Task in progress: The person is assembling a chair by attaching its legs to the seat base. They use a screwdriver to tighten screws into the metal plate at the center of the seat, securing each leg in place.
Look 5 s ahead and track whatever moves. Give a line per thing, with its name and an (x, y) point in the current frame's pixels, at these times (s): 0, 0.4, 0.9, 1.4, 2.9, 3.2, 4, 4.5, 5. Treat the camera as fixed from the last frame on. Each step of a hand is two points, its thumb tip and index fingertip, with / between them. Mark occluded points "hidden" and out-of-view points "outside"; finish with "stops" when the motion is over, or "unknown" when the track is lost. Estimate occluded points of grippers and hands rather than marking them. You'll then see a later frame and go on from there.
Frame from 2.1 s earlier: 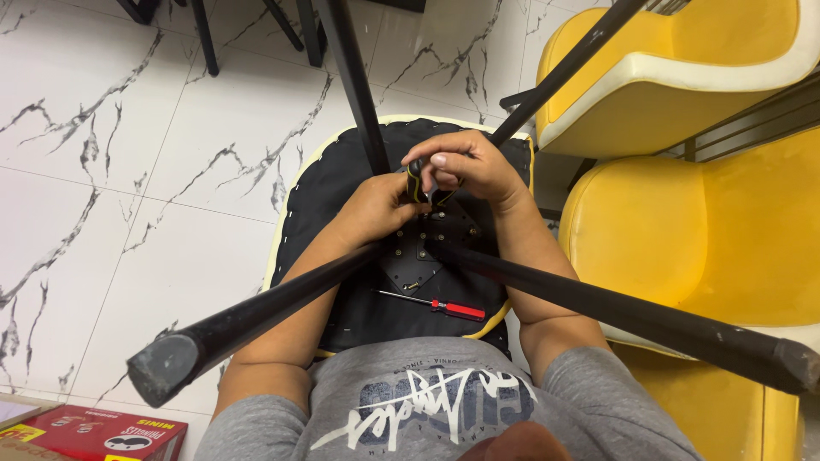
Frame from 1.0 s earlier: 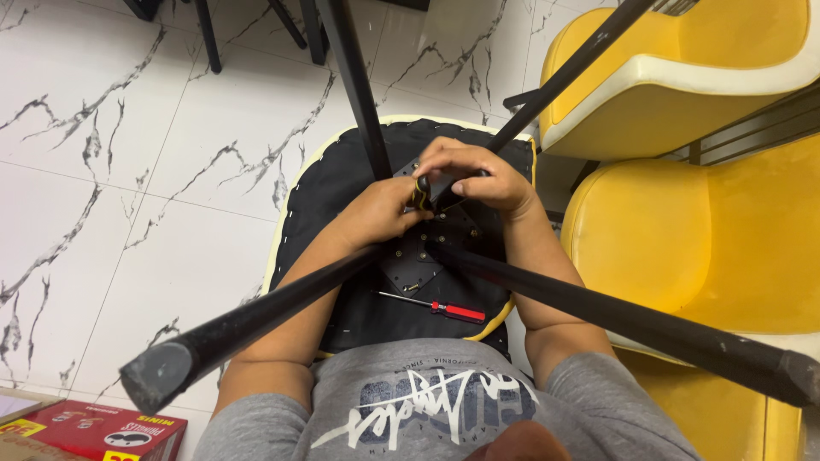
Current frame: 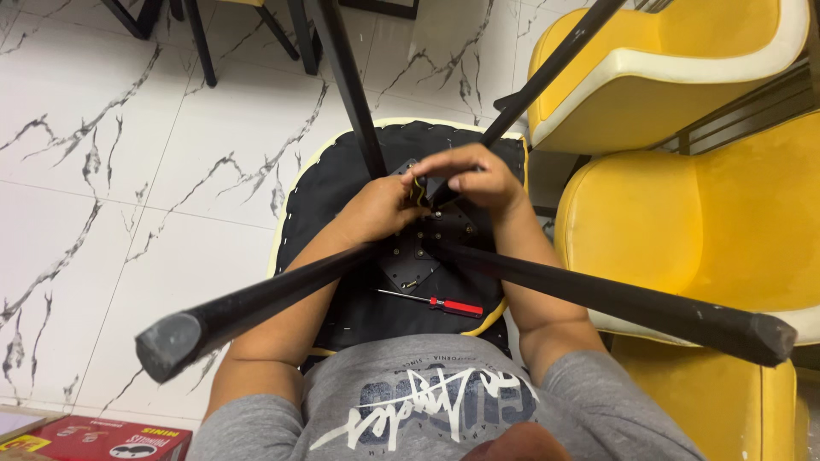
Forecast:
black and yellow pliers: (422, 193) (421, 194) (424, 196) (418, 185) (435, 189) (435, 186) (427, 182) (449, 188) (417, 184)
left hand: (424, 215)/(417, 201) (422, 216)/(416, 199) (424, 219)/(417, 205) (419, 205)/(414, 193) (425, 207)/(437, 178) (429, 203)/(430, 180) (425, 197)/(421, 170) (438, 200)/(447, 175) (421, 197)/(414, 178)
right hand: (458, 188)/(419, 170) (455, 190)/(417, 174) (456, 188)/(419, 173) (438, 166)/(404, 158) (464, 194)/(440, 163) (464, 183)/(438, 151) (448, 166)/(420, 135) (477, 190)/(463, 154) (434, 167)/(403, 141)

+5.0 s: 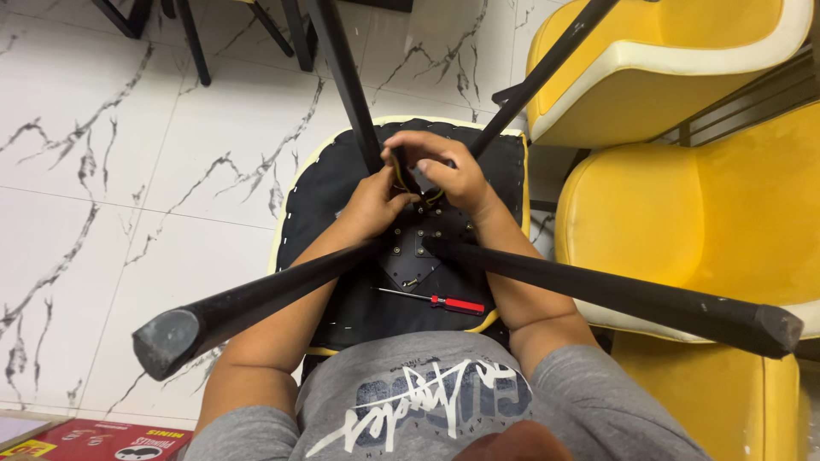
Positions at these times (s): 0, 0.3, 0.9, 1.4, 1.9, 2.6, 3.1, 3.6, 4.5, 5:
black and yellow pliers: (411, 184) (437, 187) (421, 180) (438, 184) (436, 184) (428, 156) stops
left hand: (415, 197)/(408, 178) (428, 201)/(429, 179) (420, 196)/(414, 172) (429, 198)/(432, 167) (429, 199)/(430, 175) (422, 172)/(415, 145) (423, 170)/(415, 138) (424, 167)/(420, 130) (412, 158)/(404, 115) (420, 179)/(417, 168)
right hand: (428, 167)/(397, 142) (467, 185)/(449, 155) (438, 160)/(412, 133) (463, 178)/(443, 144) (465, 175)/(442, 147) (455, 146)/(428, 104) (444, 141)/(419, 98) (437, 156)/(417, 116) (423, 132)/(417, 92) (436, 101)/(425, 97)

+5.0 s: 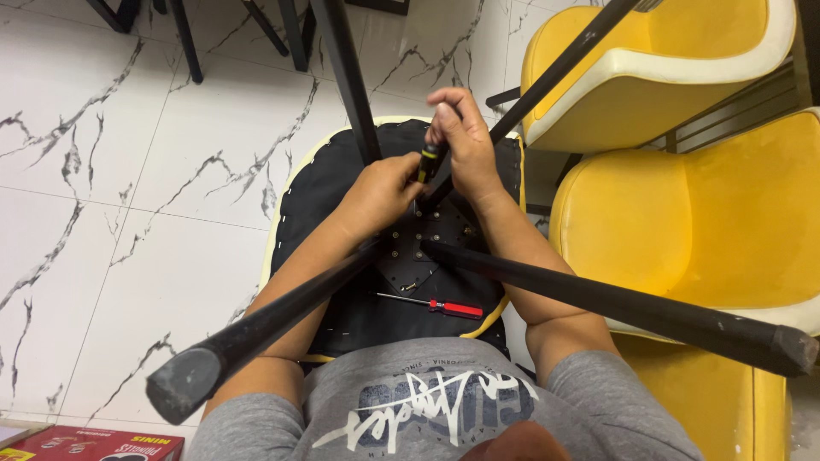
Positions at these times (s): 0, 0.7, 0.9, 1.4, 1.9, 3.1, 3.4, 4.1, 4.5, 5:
black and yellow pliers: (429, 164) (427, 165) (425, 167) (418, 173) (428, 173) (452, 163) (444, 157) (445, 152) (448, 156) (433, 151)
left hand: (423, 185)/(420, 174) (421, 188)/(423, 176) (421, 186)/(424, 174) (407, 187)/(411, 173) (423, 193)/(423, 180) (439, 205)/(437, 111) (448, 192)/(435, 112) (437, 195)/(439, 152) (443, 201)/(442, 149) (449, 191)/(426, 157)
right hand: (441, 108)/(429, 104) (431, 107)/(423, 115) (429, 110)/(422, 116) (426, 128)/(421, 134) (448, 112)/(443, 126) (436, 168)/(440, 143) (442, 163)/(436, 142) (434, 159)/(431, 148) (432, 166)/(428, 147) (438, 165)/(432, 160)

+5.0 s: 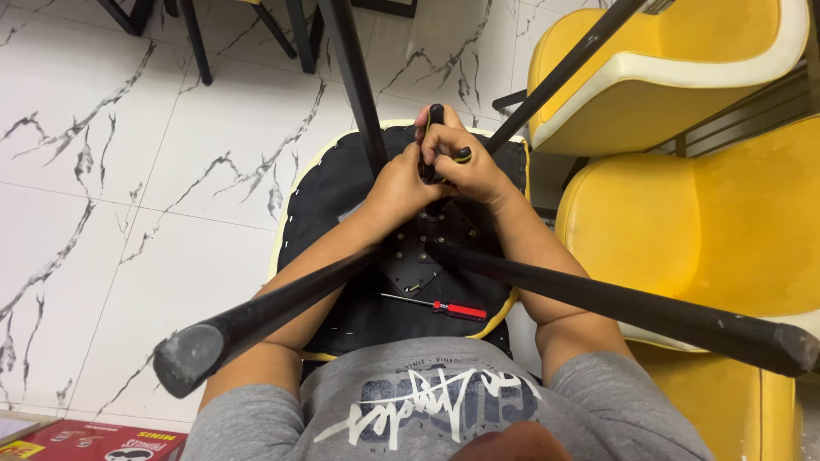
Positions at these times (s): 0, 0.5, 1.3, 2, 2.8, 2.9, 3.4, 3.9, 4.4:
black and yellow pliers: (437, 151) (457, 160) (440, 151) (436, 150) (456, 156) (443, 154) (452, 152) (425, 147) (420, 164)
left hand: (453, 191)/(430, 157) (447, 204)/(449, 160) (455, 194)/(433, 156) (449, 194)/(433, 145) (446, 198)/(442, 154) (450, 197)/(441, 143) (439, 189)/(436, 179) (427, 187)/(428, 160) (426, 188)/(444, 169)
right hand: (442, 165)/(436, 160) (441, 168)/(438, 163) (442, 160)/(437, 156) (426, 160)/(420, 146) (443, 169)/(436, 160) (435, 165)/(427, 154) (432, 158)/(429, 152) (397, 172)/(397, 114) (397, 176)/(417, 147)

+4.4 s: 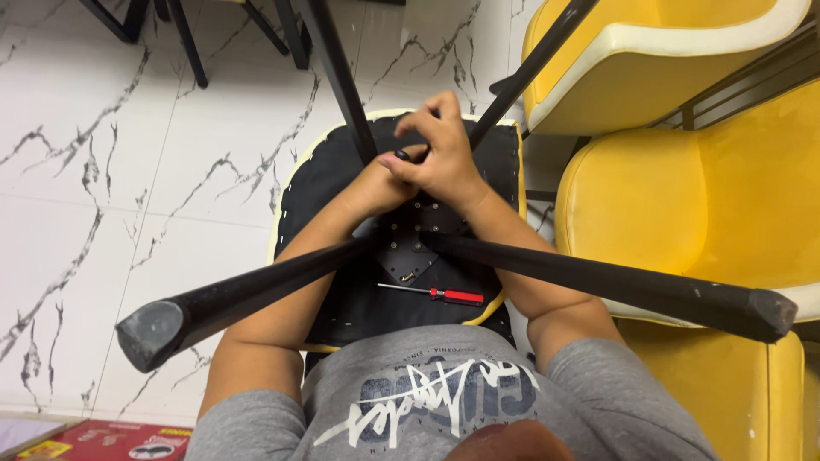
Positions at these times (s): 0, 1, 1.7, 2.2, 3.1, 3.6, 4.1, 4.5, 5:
black and yellow pliers: (410, 155) (423, 162) (438, 158) (412, 152) (429, 123) (426, 134) (399, 140) (402, 140) (406, 139)
left hand: (418, 179)/(435, 159) (437, 188)/(434, 151) (432, 188)/(445, 152) (431, 179)/(434, 156) (422, 158)/(410, 121) (352, 133)/(327, 106) (373, 148)/(378, 133) (390, 153)/(388, 144) (393, 160)/(387, 144)
right hand: (386, 168)/(404, 137) (399, 169)/(412, 137) (412, 158)/(436, 138) (386, 159)/(406, 133) (399, 143)/(407, 106) (435, 143)/(410, 92) (410, 157)/(368, 103) (418, 161)/(377, 104) (415, 158)/(385, 85)

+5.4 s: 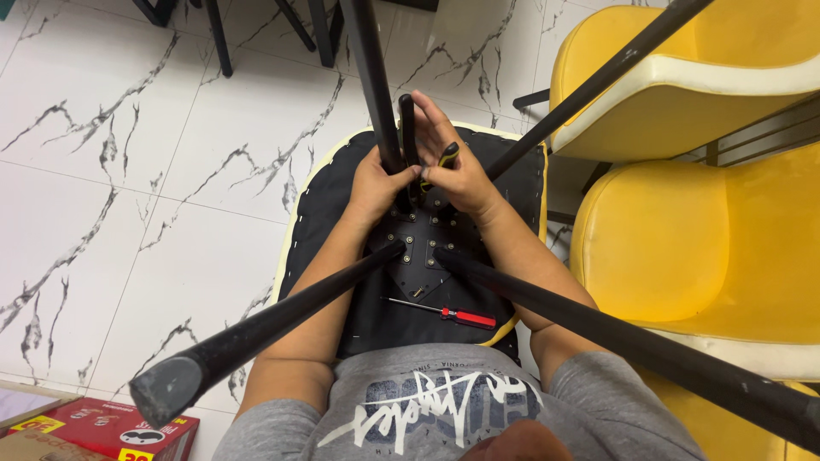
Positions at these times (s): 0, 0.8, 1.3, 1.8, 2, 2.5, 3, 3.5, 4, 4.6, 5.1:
black and yellow pliers: (420, 156) (429, 157) (428, 164) (421, 162) (416, 162) (436, 184) (422, 169) (426, 165) (428, 170) (424, 172) (413, 161)
left hand: (419, 168)/(410, 152) (425, 175)/(417, 146) (418, 173)/(414, 154) (412, 176)/(409, 154) (414, 178)/(410, 154) (418, 186)/(403, 164) (419, 182)/(403, 141) (420, 179)/(399, 150) (424, 180)/(401, 154) (421, 181)/(401, 150) (421, 173)/(401, 142)
right hand: (428, 176)/(416, 96) (435, 175)/(429, 89) (425, 176)/(420, 101) (423, 172)/(415, 94) (420, 174)/(399, 99) (435, 196)/(444, 128) (423, 187)/(410, 113) (420, 182)/(422, 106) (422, 184)/(431, 114) (423, 187)/(420, 115) (420, 171)/(403, 100)

